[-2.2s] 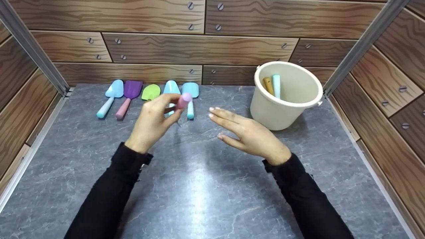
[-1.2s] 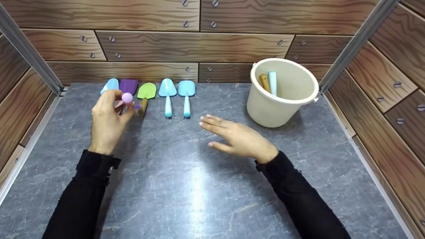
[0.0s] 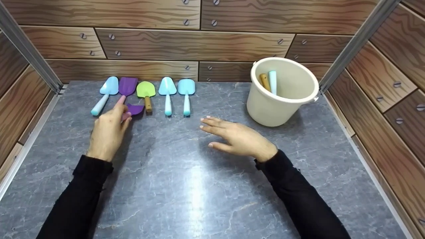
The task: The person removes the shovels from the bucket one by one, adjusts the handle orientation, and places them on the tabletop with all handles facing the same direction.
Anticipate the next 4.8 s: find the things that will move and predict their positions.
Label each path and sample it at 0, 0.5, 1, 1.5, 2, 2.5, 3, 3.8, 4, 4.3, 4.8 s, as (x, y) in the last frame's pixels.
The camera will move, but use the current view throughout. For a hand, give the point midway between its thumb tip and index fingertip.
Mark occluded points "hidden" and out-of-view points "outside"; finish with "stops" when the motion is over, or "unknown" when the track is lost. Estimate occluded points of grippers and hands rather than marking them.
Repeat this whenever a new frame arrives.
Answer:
purple shovel with pink handle: (129, 114) (129, 117) (131, 118) (119, 121) stops
left hand: (139, 116) (139, 133) (141, 136) (151, 125) (171, 116) (191, 115) (201, 117) (211, 125) stops
right hand: (211, 139) (211, 140) (212, 140) (218, 130) (238, 106) (253, 87) (265, 76) (271, 85) (274, 86) (276, 87) (276, 81)

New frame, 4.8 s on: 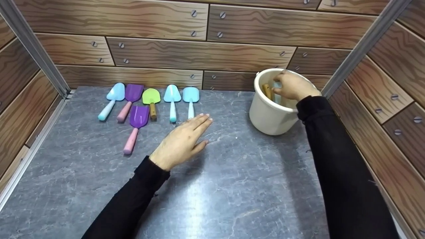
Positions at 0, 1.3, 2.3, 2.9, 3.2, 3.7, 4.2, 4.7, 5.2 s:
light blue square shovel: (278, 95) (288, 91) (291, 70) (284, 62) (280, 62) (265, 75) (253, 90) (238, 107) (229, 121)
right hand: (278, 91) (295, 81) (301, 57) (297, 52) (294, 56) (279, 74) (263, 94) (246, 113) (232, 129)

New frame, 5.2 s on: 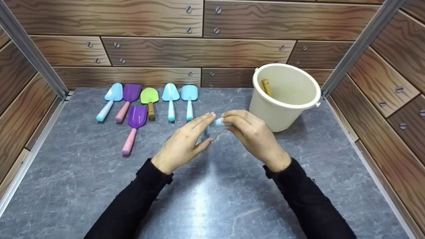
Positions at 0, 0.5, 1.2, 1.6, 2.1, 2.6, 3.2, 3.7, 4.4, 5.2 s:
light blue square shovel: (219, 122) (211, 131) (209, 126) (195, 117) (173, 116) (161, 123) (158, 124) (160, 128) (160, 133) (160, 136)
left hand: (220, 130) (220, 134) (215, 128) (202, 121) (181, 120) (170, 123) (169, 124) (170, 131) (174, 146) (175, 158)
right hand: (230, 128) (223, 136) (225, 129) (226, 131) (226, 135) (228, 137) (228, 139) (228, 140) (220, 150) (219, 149)

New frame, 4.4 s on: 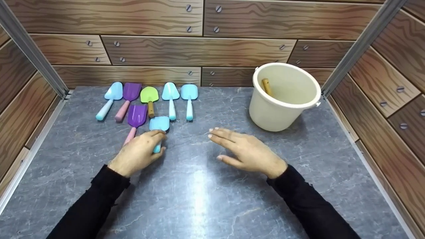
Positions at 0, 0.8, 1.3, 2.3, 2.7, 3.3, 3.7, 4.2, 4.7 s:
left hand: (173, 146) (174, 157) (178, 152) (204, 121) (213, 123) unknown
right hand: (220, 149) (218, 148) (225, 140) (249, 97) (264, 82) (275, 85) (270, 91) stops

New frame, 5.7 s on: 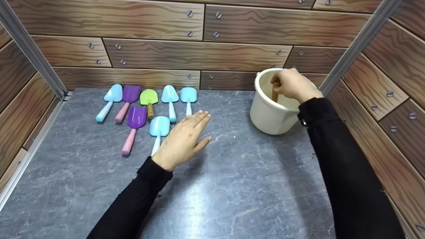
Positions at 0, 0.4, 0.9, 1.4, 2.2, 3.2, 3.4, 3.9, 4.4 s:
green shovel with wooden handle: (275, 95) (276, 90) (280, 78) (277, 66) (246, 70) (221, 97) (218, 102) (215, 103) (213, 103)
left hand: (217, 130) (216, 129) (216, 129) (215, 129) (223, 139) (215, 134) (213, 133) stops
right hand: (280, 92) (283, 85) (291, 71) (290, 60) (260, 72) (232, 101) (230, 104) (225, 108) (221, 113)

